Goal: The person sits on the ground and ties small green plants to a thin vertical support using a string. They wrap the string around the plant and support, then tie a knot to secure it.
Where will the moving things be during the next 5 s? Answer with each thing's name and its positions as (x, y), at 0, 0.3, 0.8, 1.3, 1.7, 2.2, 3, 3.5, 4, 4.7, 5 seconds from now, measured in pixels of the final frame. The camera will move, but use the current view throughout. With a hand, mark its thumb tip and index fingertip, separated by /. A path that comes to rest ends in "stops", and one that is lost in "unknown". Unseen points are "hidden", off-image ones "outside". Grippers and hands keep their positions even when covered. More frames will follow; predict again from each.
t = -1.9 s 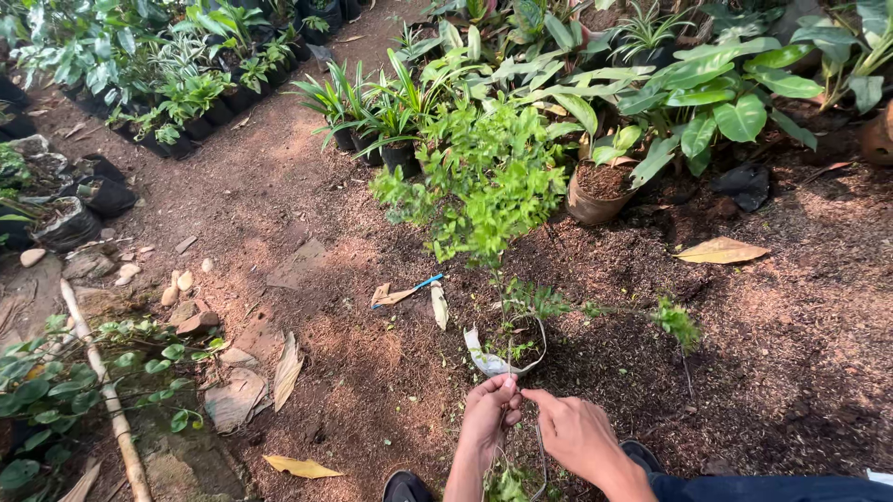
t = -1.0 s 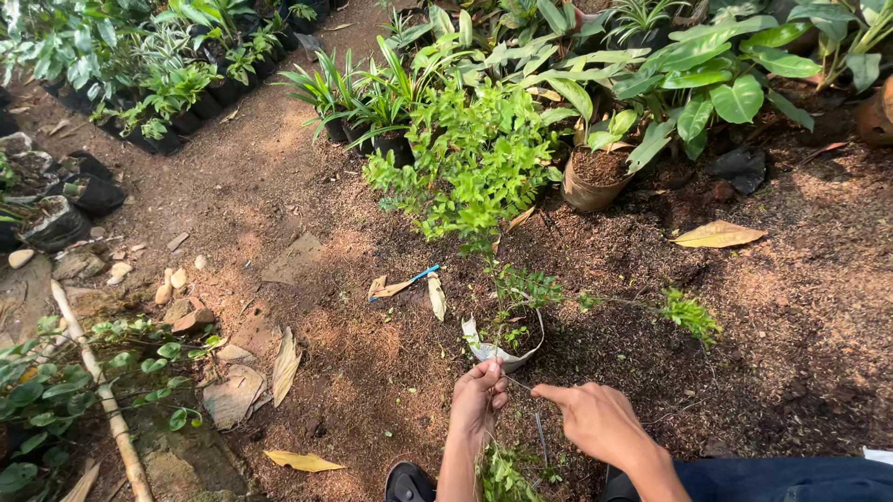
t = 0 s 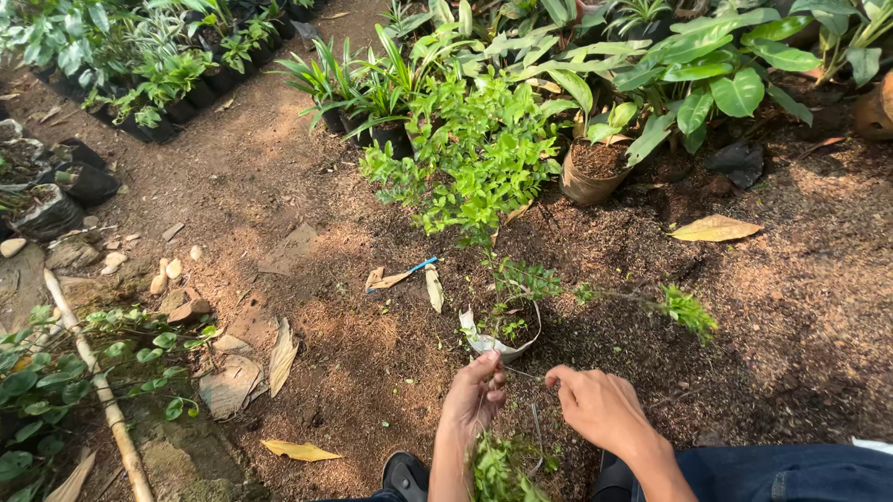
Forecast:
thin gray wire: (529, 378) (530, 385) (537, 381) (565, 389) (552, 401) (552, 399) (559, 397) (562, 379) stops
left hand: (495, 354)/(500, 356) (496, 358)/(498, 353) (488, 355)/(492, 349) (568, 395)/(566, 369) (547, 384)/(548, 386) (566, 377)/(555, 380) (565, 379)/(547, 391) (560, 374)/(540, 392) (552, 371)/(530, 394) stops
right hand: (564, 384)/(550, 381) (569, 399)/(545, 391) (598, 397)/(568, 384) (585, 395)/(574, 388) (596, 395)/(572, 378) (590, 389)/(574, 373) (601, 398)/(573, 376) (585, 384)/(574, 367) (584, 379)/(580, 361) (595, 369)/(619, 391) (595, 370)/(623, 395)

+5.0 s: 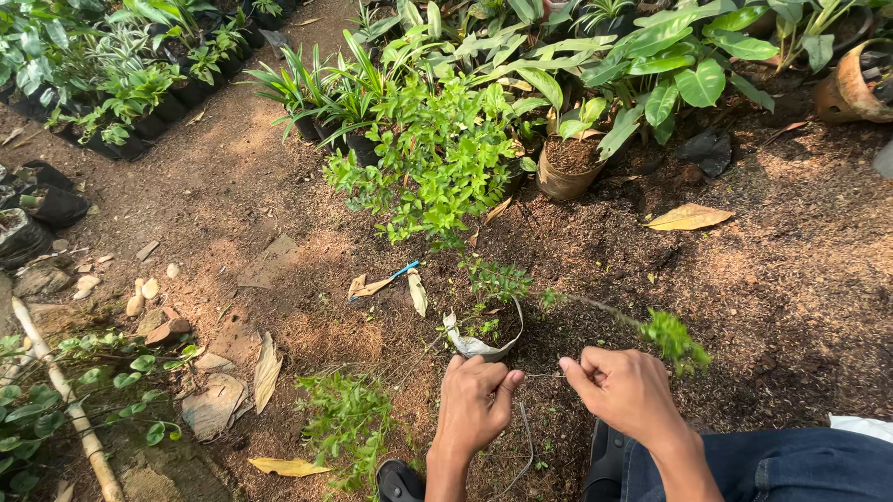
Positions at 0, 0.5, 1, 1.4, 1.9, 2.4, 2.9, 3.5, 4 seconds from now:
thin gray wire: (534, 375) (535, 374) (533, 372) (558, 373) (557, 377) stops
left hand: (520, 370)/(499, 396) (515, 369)/(495, 392) (513, 368)/(494, 389) (552, 377)/(543, 366) (560, 391)/(541, 394) (558, 381)/(536, 392) stops
right hand: (567, 364)/(596, 387) (574, 375)/(592, 384) (571, 367)/(598, 385) (575, 365)/(595, 377) (575, 382)/(590, 386) (579, 384)/(572, 379) stops

